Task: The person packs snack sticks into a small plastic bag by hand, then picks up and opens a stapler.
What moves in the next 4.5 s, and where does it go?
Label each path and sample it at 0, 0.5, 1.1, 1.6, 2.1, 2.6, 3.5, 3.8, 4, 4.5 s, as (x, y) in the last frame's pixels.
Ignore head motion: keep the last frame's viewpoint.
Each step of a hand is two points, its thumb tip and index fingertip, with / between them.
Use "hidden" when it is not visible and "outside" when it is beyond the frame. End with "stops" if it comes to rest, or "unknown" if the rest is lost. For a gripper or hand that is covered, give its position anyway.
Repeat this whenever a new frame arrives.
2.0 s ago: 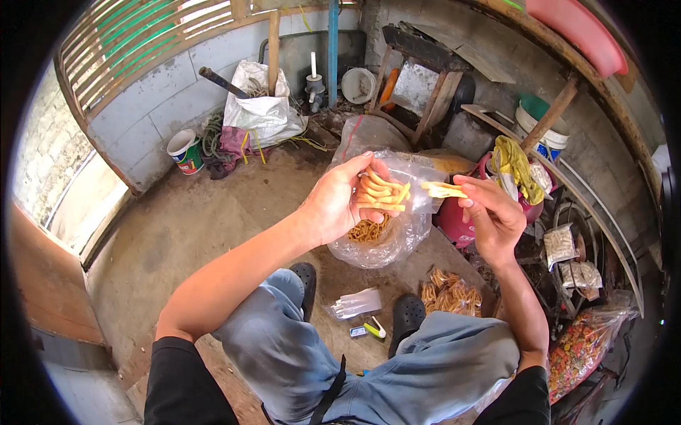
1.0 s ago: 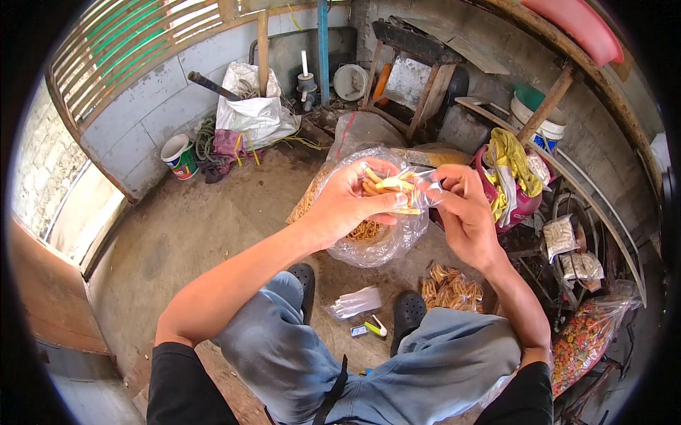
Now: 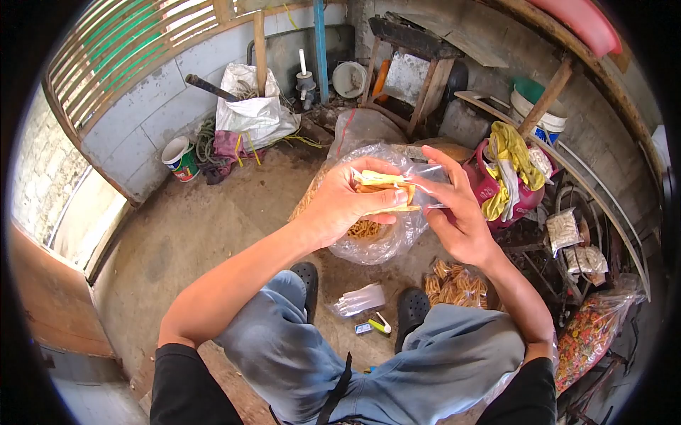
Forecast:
small clear plastic bag of snack sticks: (396, 188) (390, 185) (370, 161) (355, 169) (360, 173) (364, 174) (376, 185) (388, 187) stops
yellow snack stick: hidden hidden hidden hidden hidden hidden (419, 176) (406, 175) (398, 174) hidden
left hand: (398, 192)/(398, 175) (393, 187)/(392, 174) (343, 135)/(365, 147) (329, 136)/(344, 154) (324, 139)/(344, 159) (324, 139)/(352, 156) (347, 151)/(369, 161) (376, 193)/(378, 165) (385, 203)/(387, 168) (390, 202)/(394, 169)
right hand: (437, 208)/(414, 178) (435, 209)/(414, 184) (443, 163)/(435, 147) (381, 218)/(377, 217) (367, 208)/(366, 201) (373, 199)/(372, 192) (447, 184)/(445, 175) (437, 186)/(432, 178) (433, 183)/(429, 179) (427, 181)/(416, 183)

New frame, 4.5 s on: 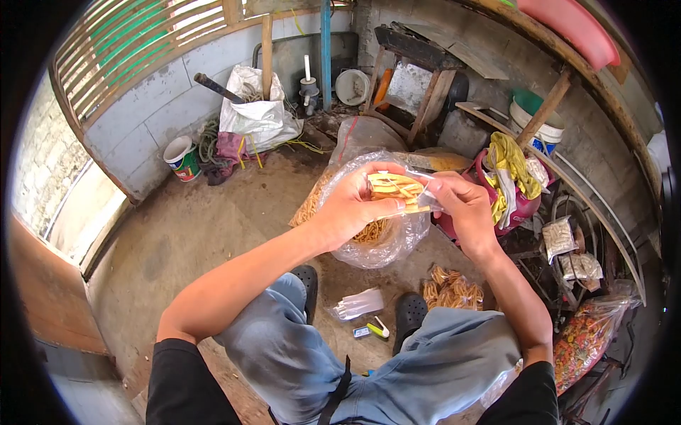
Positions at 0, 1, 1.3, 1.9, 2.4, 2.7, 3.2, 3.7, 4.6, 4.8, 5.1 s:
small clear plastic bag of snack sticks: (402, 191) (396, 198) (398, 221) (370, 204) (355, 205) (368, 212) (373, 215) (378, 209) (401, 225) (406, 228) (405, 230)
yellow snack stick: hidden hidden hidden hidden hidden hidden hidden hidden (429, 197) (414, 207) (402, 217)
left hand: (400, 204)/(403, 173) (401, 207)/(406, 188) (398, 232)/(400, 221) (374, 215)/(372, 206) (356, 216)/(354, 209) (366, 227)/(364, 219) (374, 230)/(371, 223) (377, 227)/(374, 217) (399, 252)/(403, 233) (402, 257)/(406, 237) (403, 260)/(405, 241)
right hand: (434, 185)/(423, 187) (429, 191)/(418, 182) (416, 200)/(408, 192) (389, 175)/(385, 171) (380, 221)/(380, 216) (379, 208)/(376, 197) (376, 205)/(375, 205) (388, 186)/(388, 181) (459, 198)/(458, 187) (442, 206)/(442, 198) (429, 217)/(428, 206)

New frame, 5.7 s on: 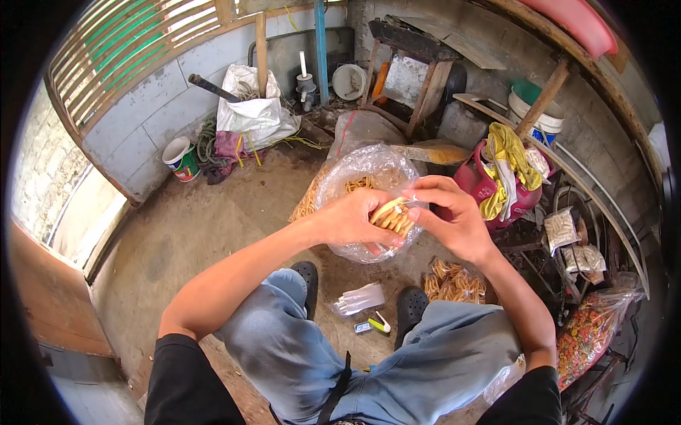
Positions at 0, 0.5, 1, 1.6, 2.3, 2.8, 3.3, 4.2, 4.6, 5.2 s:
left hand: (401, 243)/(405, 223) (408, 213)/(409, 216) (404, 211)/(406, 212) (398, 208)/(401, 220) (398, 207)/(401, 212) (393, 199)/(398, 204) (393, 192)/(399, 191) (406, 210)/(406, 198) (397, 182)/(399, 189) (398, 176)/(401, 182)
right hand: (415, 216)/(409, 195) (420, 201)/(413, 189) (417, 213)/(415, 197) (414, 220)/(415, 205) (414, 207)/(420, 210) (415, 194)/(414, 173) (409, 196)/(407, 180) (410, 195)/(410, 195) (407, 201)/(406, 194) (413, 186)/(412, 190)

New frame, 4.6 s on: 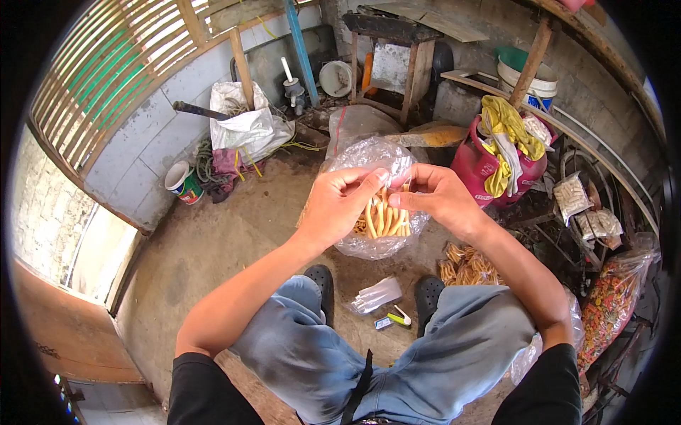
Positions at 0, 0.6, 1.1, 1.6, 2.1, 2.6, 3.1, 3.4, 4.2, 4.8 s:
left hand: (381, 178)/(386, 184) (381, 171)/(388, 177) (391, 177)/(394, 174) (380, 166)/(388, 172) (379, 165)/(387, 170) (375, 160)/(387, 172) (379, 171)/(387, 173) (381, 177)/(387, 176) (385, 177)/(389, 176) (382, 179)/(383, 168)
right hand: (393, 197)/(392, 188) (398, 180)/(398, 183) (402, 177)/(398, 171) (402, 182)/(394, 168) (402, 182)/(391, 165) (408, 194)/(392, 170) (405, 182)/(397, 175) (399, 183)/(395, 183) (396, 187)/(393, 186) (401, 175)/(400, 177)

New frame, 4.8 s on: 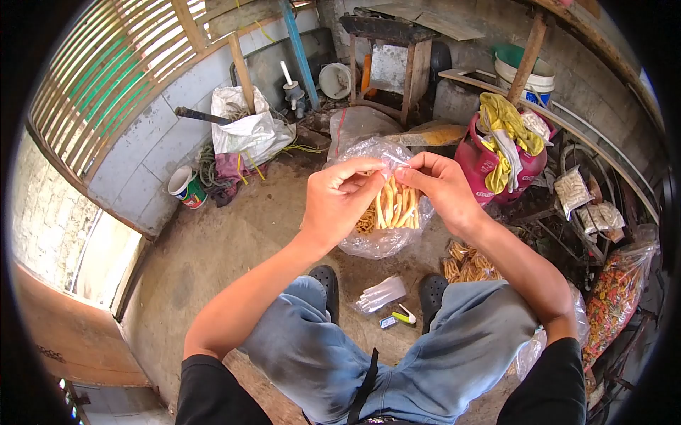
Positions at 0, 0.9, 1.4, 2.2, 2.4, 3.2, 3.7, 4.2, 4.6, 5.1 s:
small clear plastic bag of snack sticks: (396, 200) (391, 202) (390, 202) (392, 194) (393, 194) (390, 198) (384, 206) (387, 202) (384, 206) (388, 202)
left hand: (381, 176)/(382, 166) (377, 173)/(388, 159) (381, 171)/(384, 160) (396, 182)/(402, 163) (397, 184)/(403, 165) (390, 174)/(382, 170) (386, 177)/(385, 174) (388, 175)/(386, 169) (390, 184)/(382, 177) (394, 180)/(390, 176)
right hand: (400, 173)/(399, 174) (395, 177)/(397, 178) (395, 177)/(396, 179) (404, 163)/(398, 162) (408, 164)/(398, 160) (401, 169)/(392, 163) (402, 179)/(392, 174) (409, 179)/(399, 172) (404, 183)/(396, 183) (401, 182)/(397, 187)

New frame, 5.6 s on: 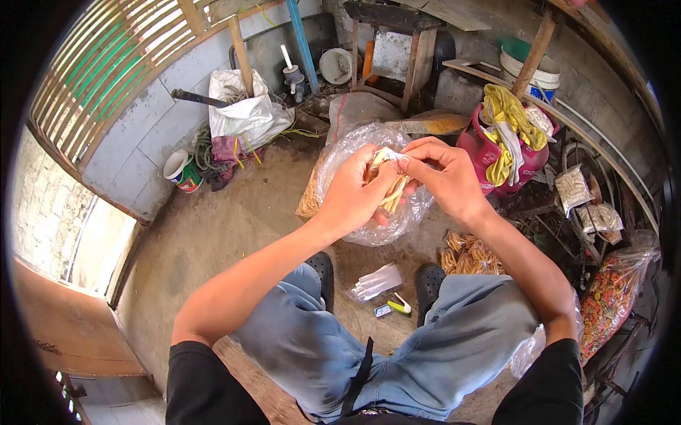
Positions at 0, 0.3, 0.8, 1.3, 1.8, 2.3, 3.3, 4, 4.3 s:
small clear plastic bag of snack sticks: (387, 181) (375, 177) (356, 177) (361, 175) (385, 179) (396, 193) (398, 203) (400, 208) (393, 193)
lime green stapler: (400, 305) (400, 305) (394, 304) (409, 277) (431, 172) (441, 207) (431, 210) (434, 218) (435, 204)
left hand: (397, 163)/(395, 166) (380, 159)/(382, 159) (358, 161)/(361, 159) (363, 165)/(363, 161) (392, 183)/(391, 172) (405, 200)/(398, 182) (401, 211)/(407, 194) (410, 222)/(410, 203) (404, 188)/(407, 184)
right hand: (406, 162)/(401, 162) (407, 173)/(403, 183) (392, 317)/(401, 290) (410, 284)/(416, 268) (435, 156)/(426, 158) (428, 229)/(429, 195) (417, 223)/(422, 208) (424, 232)/(421, 212) (425, 218)/(424, 191)

